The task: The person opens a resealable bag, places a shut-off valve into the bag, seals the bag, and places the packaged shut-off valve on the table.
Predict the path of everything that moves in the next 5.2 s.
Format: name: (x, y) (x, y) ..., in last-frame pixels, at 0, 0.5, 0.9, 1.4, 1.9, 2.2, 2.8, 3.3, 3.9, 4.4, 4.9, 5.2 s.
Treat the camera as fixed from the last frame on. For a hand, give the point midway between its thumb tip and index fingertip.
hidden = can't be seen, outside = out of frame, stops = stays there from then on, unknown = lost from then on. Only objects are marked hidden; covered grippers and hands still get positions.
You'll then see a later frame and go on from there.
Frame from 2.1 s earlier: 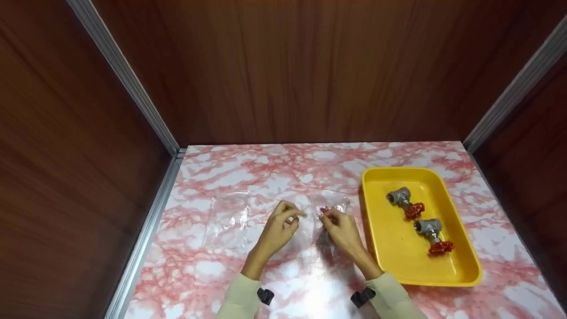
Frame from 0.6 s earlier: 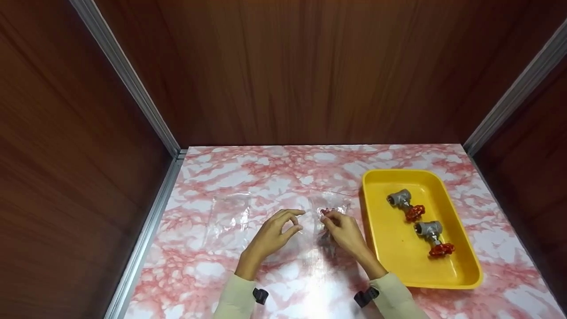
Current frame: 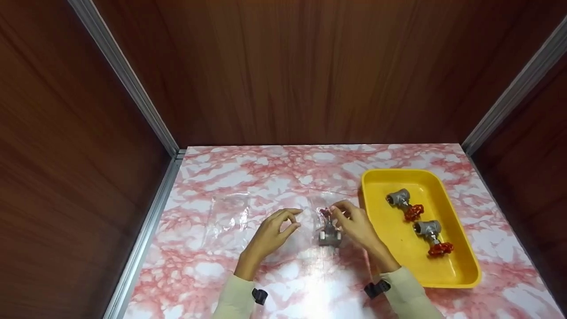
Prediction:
right hand: (335, 206) (351, 199) (371, 192) (388, 189) (396, 187) (402, 189) (404, 193) (404, 194) (403, 196) (402, 197) (400, 195) (399, 194)

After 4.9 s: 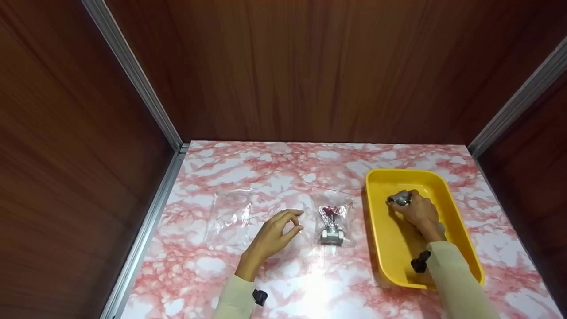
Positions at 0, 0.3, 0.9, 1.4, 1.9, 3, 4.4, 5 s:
metal shut-off valve with red handwheel: (403, 201) (402, 200) (400, 199) (395, 200) (388, 198) (367, 201) (336, 215) (328, 223)
right hand: (404, 196) (403, 195) (400, 194) (396, 194) (388, 193) (367, 198) (335, 213) (328, 221)

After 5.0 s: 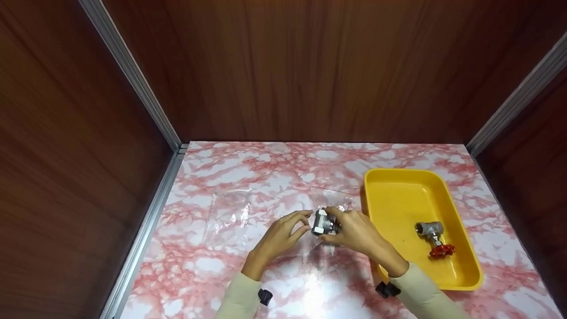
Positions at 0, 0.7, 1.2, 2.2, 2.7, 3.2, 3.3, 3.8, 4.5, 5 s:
metal shut-off valve with red handwheel: (326, 222) (325, 230) (321, 235) (321, 239) (318, 240) (316, 241) stops
clear resealable plastic bag: (296, 241) (296, 243) (298, 244) (299, 248) stops
left hand: (313, 225) (317, 229) (320, 231) (321, 232) (319, 233) (317, 236) (317, 236) (317, 235) (316, 234) (316, 219)
right hand: (326, 221) (326, 227) (327, 233) (321, 237) stops

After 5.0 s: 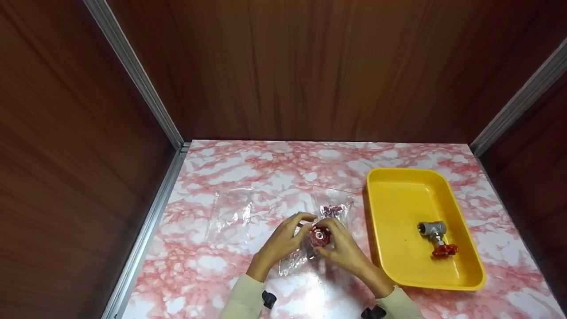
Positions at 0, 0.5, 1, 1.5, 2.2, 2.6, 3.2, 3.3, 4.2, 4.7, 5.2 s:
metal shut-off valve with red handwheel: (315, 242) (314, 242) (312, 243) (311, 242) (305, 246) (302, 247) (299, 249) (299, 248) (302, 239) (306, 234) (306, 234)
clear resealable plastic bag: (302, 250) (302, 249) (302, 250) (302, 250) (301, 251) (301, 249) (301, 246) (301, 246) (303, 234) stops
left hand: (318, 218) (316, 210) (319, 214) (316, 219) (309, 216) (303, 213) (297, 210) (296, 209) stops
right hand: (320, 234) (319, 235) (318, 235) (323, 238) (319, 240) (325, 237) (329, 228) (329, 226) (329, 213) stops

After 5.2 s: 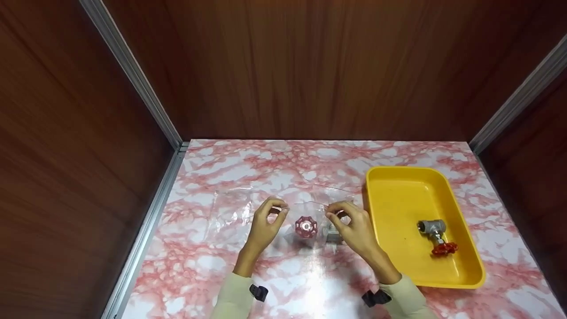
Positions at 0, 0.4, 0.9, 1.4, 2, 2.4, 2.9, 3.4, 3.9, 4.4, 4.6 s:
right hand: (331, 210) (331, 210) (323, 210) (308, 212) (300, 207) (297, 208) (297, 207) (300, 207) (301, 207) (306, 208) (307, 208)

